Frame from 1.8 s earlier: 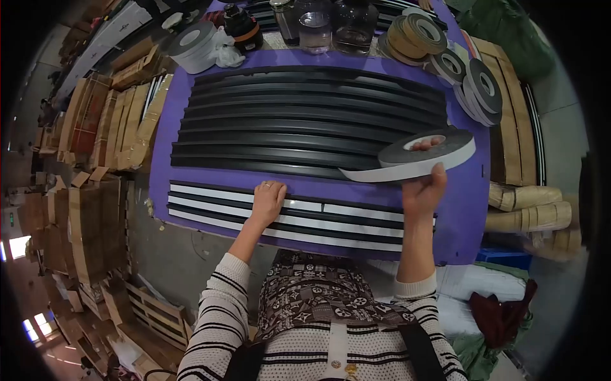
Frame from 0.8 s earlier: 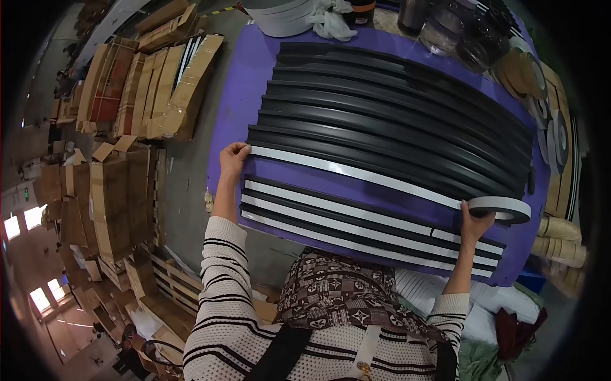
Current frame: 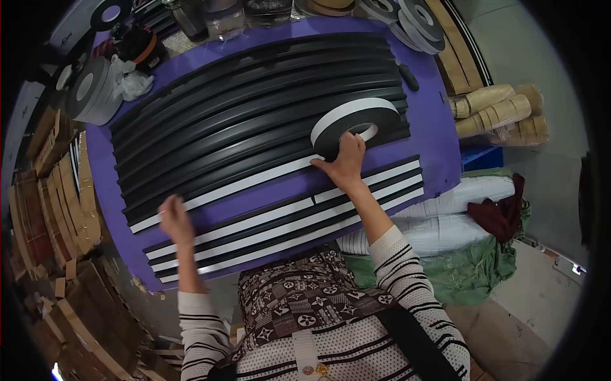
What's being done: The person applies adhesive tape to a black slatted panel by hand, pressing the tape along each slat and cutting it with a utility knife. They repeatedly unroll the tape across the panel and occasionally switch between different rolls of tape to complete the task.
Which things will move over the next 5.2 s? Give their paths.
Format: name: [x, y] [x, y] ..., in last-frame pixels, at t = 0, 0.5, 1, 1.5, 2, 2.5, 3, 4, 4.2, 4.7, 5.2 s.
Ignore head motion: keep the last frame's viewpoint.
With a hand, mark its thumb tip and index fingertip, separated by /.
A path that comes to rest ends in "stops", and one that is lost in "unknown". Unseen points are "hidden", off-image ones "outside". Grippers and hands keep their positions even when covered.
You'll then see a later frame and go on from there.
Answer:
black foam tape roll with white backing: [355, 127] [453, 122] [435, 116] [432, 105] [432, 105] [432, 105] [433, 107] [326, 128] [412, 117] [357, 123] [353, 126]
black utility knife: [408, 76] [408, 76] [408, 76] [404, 67] [413, 138] [416, 62] [397, 60] stops
left hand: [178, 203]/[174, 200] [314, 171]/[324, 152] [320, 168]/[327, 151] [394, 141]/[404, 130] [393, 141]/[402, 131] [394, 140]/[402, 131] [394, 142]/[404, 132] [264, 173]/[264, 169] [160, 217]/[160, 214] [128, 213]/[128, 214] [126, 214]/[126, 215]
right hand: [316, 160]/[337, 136] [425, 123]/[442, 120] [410, 125]/[429, 116] [408, 71]/[413, 64] [412, 141]/[416, 137] [416, 71]/[421, 63] [414, 114]/[432, 108] [342, 145]/[335, 113] [409, 123]/[407, 108] [315, 141]/[335, 122] [310, 143]/[333, 137]

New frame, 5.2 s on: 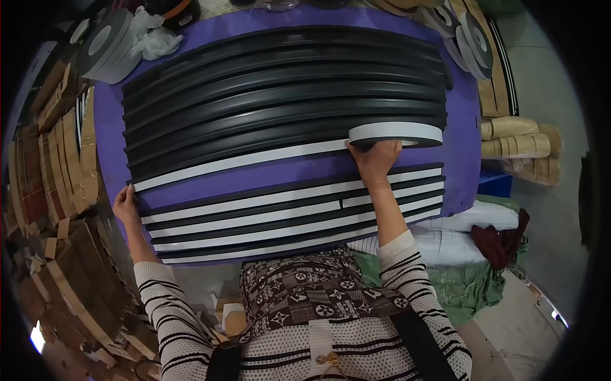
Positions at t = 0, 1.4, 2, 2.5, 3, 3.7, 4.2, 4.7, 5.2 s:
black foam tape roll with white backing: [395, 135] [478, 133] [470, 118] [470, 118] [470, 118] [470, 118] [468, 121] [483, 143] [395, 119]
black utility knife: [447, 76] [447, 76] [445, 69] [445, 144] [450, 146] [457, 116] [447, 63] stops
long black slat: [289, 151] [289, 151] [289, 151] [289, 151] [289, 151] [289, 151] [289, 151] [288, 146] [288, 180]
left hand: [130, 185]/[130, 186] [343, 155]/[360, 138] [424, 143]/[437, 135] [423, 144]/[436, 135] [422, 144]/[433, 136] [425, 143]/[436, 134] [424, 143]/[436, 135] [348, 131]/[351, 123] [325, 147]/[326, 139]
right hand: [348, 143]/[372, 141] [453, 129]/[470, 132] [451, 75]/[460, 72] [460, 140]/[461, 133] [449, 147]/[454, 140] [461, 120]/[467, 109] [446, 120]/[466, 118] [487, 153]/[482, 132] [368, 138]/[387, 105]

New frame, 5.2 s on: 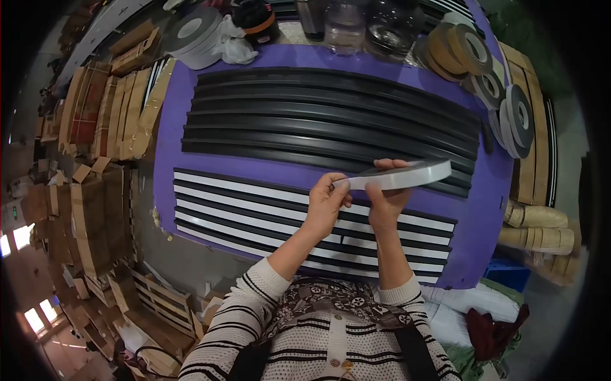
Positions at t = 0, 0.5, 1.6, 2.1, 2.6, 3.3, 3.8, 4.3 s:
black foam tape roll with white backing: [405, 174] [466, 194] [448, 194] [500, 207] [501, 184] stops
black utility knife: [487, 137] [487, 137] [487, 137] [487, 137] [487, 137] [469, 207] [484, 183] [486, 138]
left hand: [340, 182]/[345, 177] [181, 152]/[181, 152] [349, 162]/[352, 156] [399, 184]/[416, 178] [427, 183]/[434, 175] [447, 193]/[459, 188] stops
right hand: [374, 184]/[401, 160] [434, 183]/[453, 181] [421, 182]/[448, 171] [479, 193]/[493, 198] [500, 177]/[512, 175] [469, 207]/[479, 200] [483, 189]/[495, 178] [473, 181]/[487, 181]

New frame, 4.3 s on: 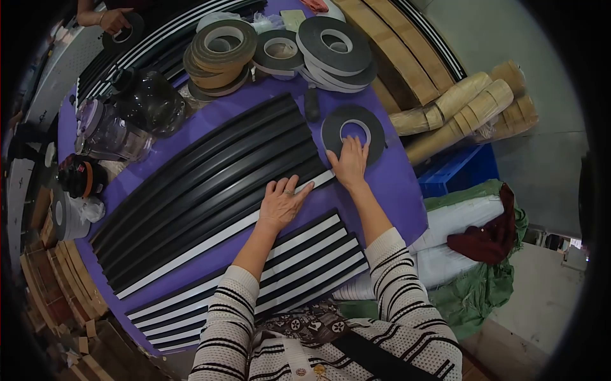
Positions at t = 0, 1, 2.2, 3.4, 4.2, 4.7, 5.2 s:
black foam tape roll with white backing: [352, 136] [176, 246] [255, 192] [268, 184] [379, 132] [363, 128] [360, 126]
left hand: [301, 198]/[313, 185] [167, 271]/[174, 265] [113, 283]/[114, 283] [114, 284]/[116, 287] [237, 220]/[238, 204] [235, 218]/[240, 202] [297, 178]/[305, 164]
right hand: [328, 156]/[345, 140] [185, 262]/[178, 232] [229, 211]/[244, 196] [240, 202]/[252, 192] [343, 137]/[362, 130] [334, 145]/[350, 131] [307, 108]/[321, 96]

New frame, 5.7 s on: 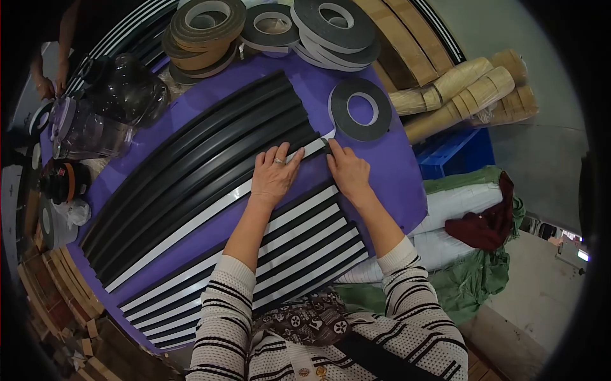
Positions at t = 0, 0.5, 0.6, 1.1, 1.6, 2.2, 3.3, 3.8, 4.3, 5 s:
black foam tape roll with white backing: [361, 109] [361, 109] [361, 109] [384, 113] [176, 210] [292, 132] [261, 149] [374, 106] [355, 85] [357, 92]
black utility knife: [328, 148] [297, 69] [304, 64] [304, 64] [304, 64] [304, 64] [304, 64] [304, 64] [304, 64] [321, 115]
long black slat: [208, 212] [208, 212] [208, 212] [211, 206] [224, 238] stops
left hand: [295, 166]/[303, 151] [294, 166]/[304, 151] [295, 167]/[304, 151] [266, 175]/[266, 165] [163, 252]/[166, 242] [100, 281]/[100, 280] [134, 231]/[133, 226] [241, 178]/[245, 163] [283, 144]/[284, 128] [292, 144]/[298, 129]
right hand: [330, 158]/[332, 142] [304, 88]/[321, 64] [323, 101]/[347, 81] [388, 123]/[378, 101] [176, 233]/[172, 202] [258, 152]/[273, 132] [226, 172]/[245, 137] [333, 109]/[355, 101] [320, 90]/[331, 72] [315, 120]/[323, 101]

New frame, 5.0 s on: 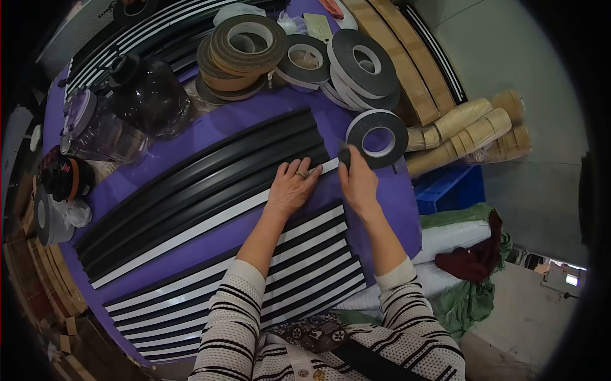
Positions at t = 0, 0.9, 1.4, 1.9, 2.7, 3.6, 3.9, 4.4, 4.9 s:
black foam tape roll with white backing: [377, 139] [377, 139] [380, 139] [423, 180] [222, 235] [304, 160] [299, 159] [299, 160] [307, 154]
black utility knife: [344, 157] [275, 96] stops
long black slat: [208, 223] [208, 223] [208, 223] [204, 215] [205, 230] [209, 250] stops
left hand: [312, 181]/[320, 167] [310, 180]/[318, 167] [314, 181]/[323, 168] [296, 187]/[306, 171] [164, 252]/[163, 251] [87, 273]/[87, 272] [88, 272]/[88, 271] [85, 272]/[84, 275] [251, 198]/[255, 184]
right hand: [338, 162]/[348, 145] [306, 112]/[320, 93] [347, 145]/[367, 137] [404, 159]/[417, 157] [232, 230]/[233, 202] [274, 169]/[290, 159] [263, 170]/[283, 162] [262, 172]/[286, 169] [291, 149]/[304, 139]

